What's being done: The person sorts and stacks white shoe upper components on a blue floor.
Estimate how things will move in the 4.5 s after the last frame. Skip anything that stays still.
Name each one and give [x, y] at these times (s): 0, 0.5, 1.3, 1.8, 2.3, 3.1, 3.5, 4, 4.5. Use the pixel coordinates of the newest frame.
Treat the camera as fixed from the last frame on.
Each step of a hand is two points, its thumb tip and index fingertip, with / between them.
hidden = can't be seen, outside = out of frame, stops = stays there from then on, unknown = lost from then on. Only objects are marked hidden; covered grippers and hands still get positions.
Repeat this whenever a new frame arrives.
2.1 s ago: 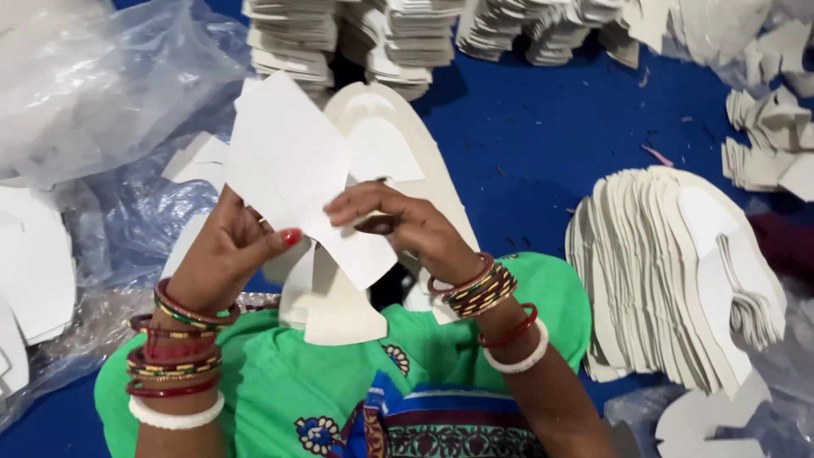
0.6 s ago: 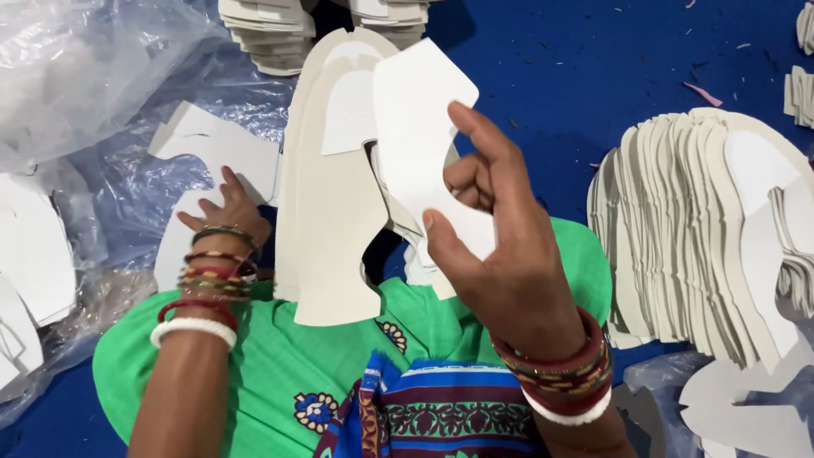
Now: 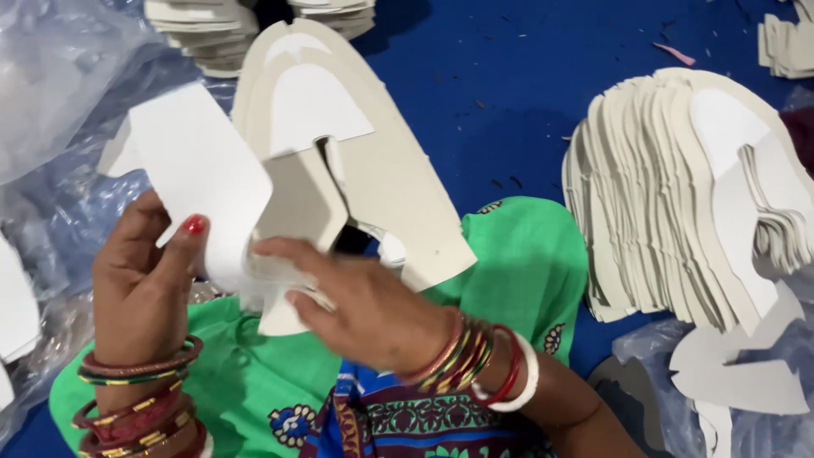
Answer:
white curved side lining piece: [210, 178] [249, 209] [279, 216] [283, 212] [282, 218] [275, 209] [265, 208] stops
left hand: [200, 226]/[191, 192] [244, 217]/[219, 170] [272, 214]/[247, 178] [278, 214]/[254, 171] [279, 219]/[247, 175] [273, 210]/[220, 153] [267, 294]/[261, 258] [277, 294]/[267, 266] [292, 289]/[265, 267]
right hand: [295, 299]/[266, 238] [332, 129]/[332, 81] [332, 137]/[335, 94] [334, 136]/[335, 96] [336, 144]/[329, 96] [299, 176]/[270, 130] [295, 173]/[279, 120] [292, 173]/[276, 120] [287, 173]/[271, 121]

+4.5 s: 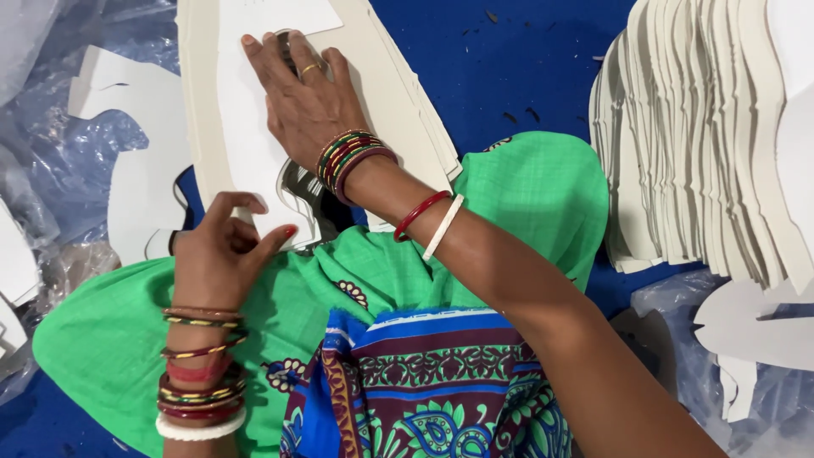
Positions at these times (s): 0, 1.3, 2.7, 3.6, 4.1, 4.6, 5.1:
white curved side lining piece: [251, 140] [279, 184] stops
white curved side lining piece: [140, 99] [178, 101] [378, 102] [340, 95] [324, 88] [313, 98] [304, 106]
left hand: [289, 234]/[259, 209] [195, 153]/[161, 121] [290, 71]/[283, 22] [286, 59]/[294, 13] [303, 69]/[301, 22] [324, 84]/[305, 11] [324, 75]/[308, 14]
right hand: [279, 101]/[254, 33] [206, 150]/[211, 51] [401, 105]/[395, 106] [377, 103]/[396, 54] [373, 102]/[389, 28] [402, 183]/[393, 117] [423, 201]/[415, 168]

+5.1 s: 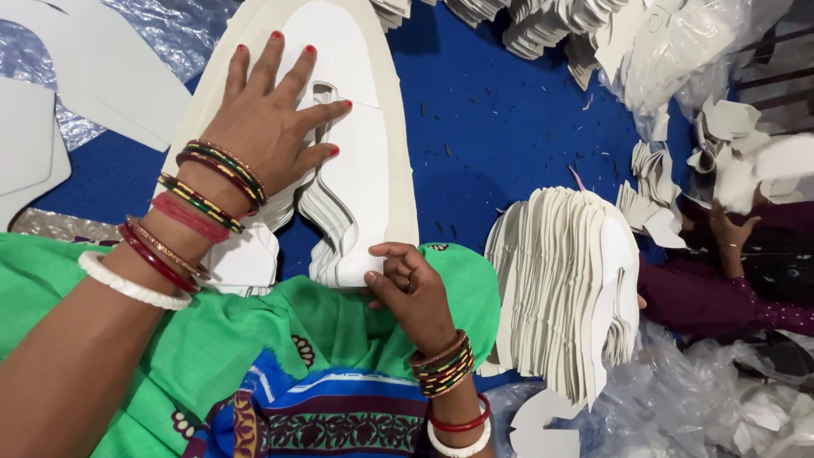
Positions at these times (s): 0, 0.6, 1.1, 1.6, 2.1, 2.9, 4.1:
white curved side lining piece: [356, 184] [372, 178] stops
stack of cream shoe uppers: [305, 140] [305, 140] [305, 140] [325, 137] [317, 143] [316, 161] [291, 166]
left hand: [332, 149]/[346, 104] [334, 150]/[348, 102] [331, 145]/[341, 63] [299, 180]/[209, 13] [278, 225]/[224, 64] [279, 230]/[241, 82] outside
right hand: [370, 280]/[371, 251] [347, 234]/[381, 200] [401, 251]/[448, 222] [343, 199]/[436, 129] [335, 168]/[389, 102] [329, 149]/[265, 6] [287, 146]/[305, 84]

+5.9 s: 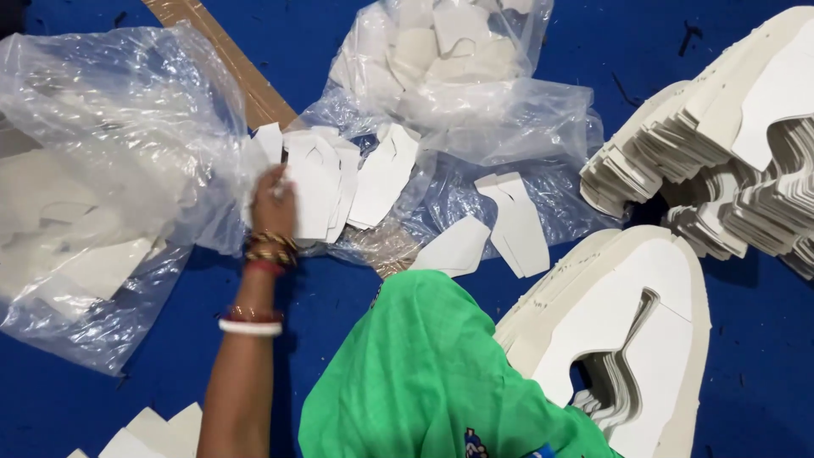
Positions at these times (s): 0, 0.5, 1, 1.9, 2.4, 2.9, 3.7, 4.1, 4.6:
white curved side lining piece: hidden hidden hidden hidden [234, 188] [461, 208] [445, 224] [438, 210] [460, 201]
curled white lining piece: [267, 142] [254, 154] [289, 154] [289, 154] [289, 154] [289, 154] [289, 154] hidden hidden
left hand: [285, 182]/[276, 176] [269, 167]/[237, 169] [287, 184]/[234, 177] [171, 220]/[148, 200] [192, 225]/[159, 210] [214, 222]/[190, 226] [444, 195]/[440, 183] [462, 203]/[462, 196] unknown

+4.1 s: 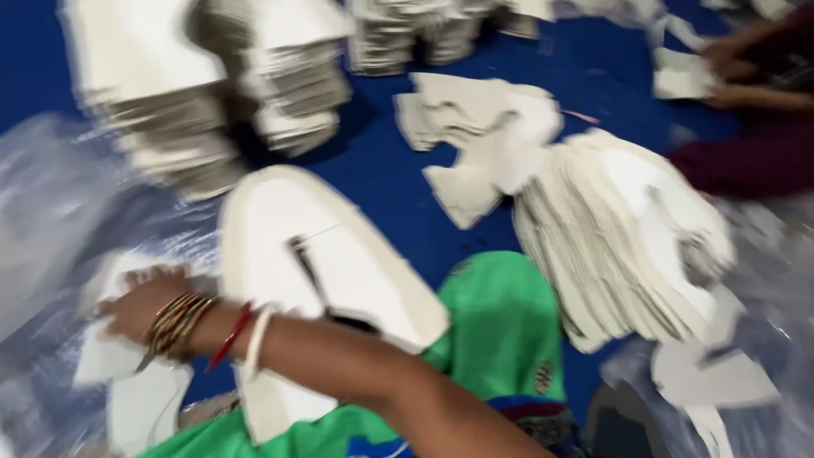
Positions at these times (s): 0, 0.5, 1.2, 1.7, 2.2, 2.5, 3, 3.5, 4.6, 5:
white curved side lining piece: [121, 346] [131, 314] stops
cream shoe upper with white toe patch: [490, 140] [484, 146] [419, 149] [355, 308] [356, 315] [353, 305] [291, 255] stops
right hand: [104, 333]/[98, 303] [476, 149]/[481, 132] [517, 283]/[505, 260] [405, 363]/[409, 334] [406, 336]/[418, 289] [421, 314]/[412, 283] [322, 224]/[333, 195] [322, 221]/[322, 200] [340, 338]/[369, 262] [340, 305]/[352, 246]

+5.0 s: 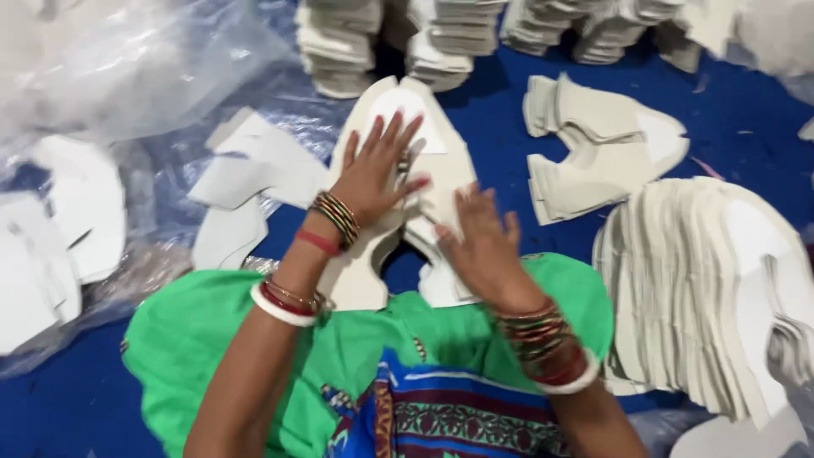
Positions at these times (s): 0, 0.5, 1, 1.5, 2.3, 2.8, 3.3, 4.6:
white curved side lining piece: [235, 181] [254, 183] [246, 146] [297, 129] [337, 190] [365, 207] [359, 199] [369, 208]
left hand: [421, 175]/[405, 111] [224, 186]/[234, 164] [213, 160]/[239, 156] [244, 160]/[238, 85] [324, 197]/[313, 143] [348, 206]/[352, 169] [357, 197]/[351, 160] [373, 209]/[361, 174]
right hand: [439, 232]/[467, 186] [365, 225]/[366, 188] [323, 192]/[330, 143] [407, 204]/[402, 177] [383, 187]/[381, 162] [394, 150]/[379, 136] [399, 176]/[393, 150] [423, 205]/[419, 152]

